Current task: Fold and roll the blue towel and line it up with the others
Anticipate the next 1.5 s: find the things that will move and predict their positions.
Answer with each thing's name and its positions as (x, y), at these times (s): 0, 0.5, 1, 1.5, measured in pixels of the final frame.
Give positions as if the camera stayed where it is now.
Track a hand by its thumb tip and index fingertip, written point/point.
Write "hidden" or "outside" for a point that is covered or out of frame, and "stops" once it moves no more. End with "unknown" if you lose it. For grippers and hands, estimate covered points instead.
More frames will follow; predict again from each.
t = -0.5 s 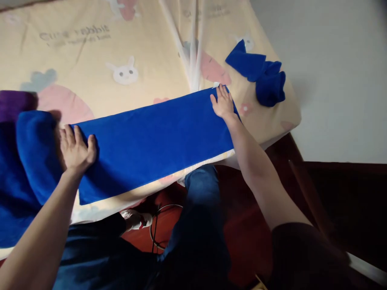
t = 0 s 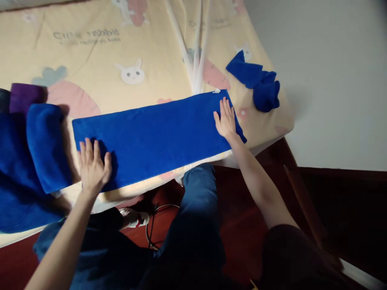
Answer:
left hand: (110, 155)/(96, 139) (109, 182)/(95, 169) (84, 287)/(71, 269) (88, 276)/(68, 264)
right hand: (216, 113)/(220, 99) (231, 131)/(235, 120) (200, 191)/(198, 178) (174, 194)/(175, 174)

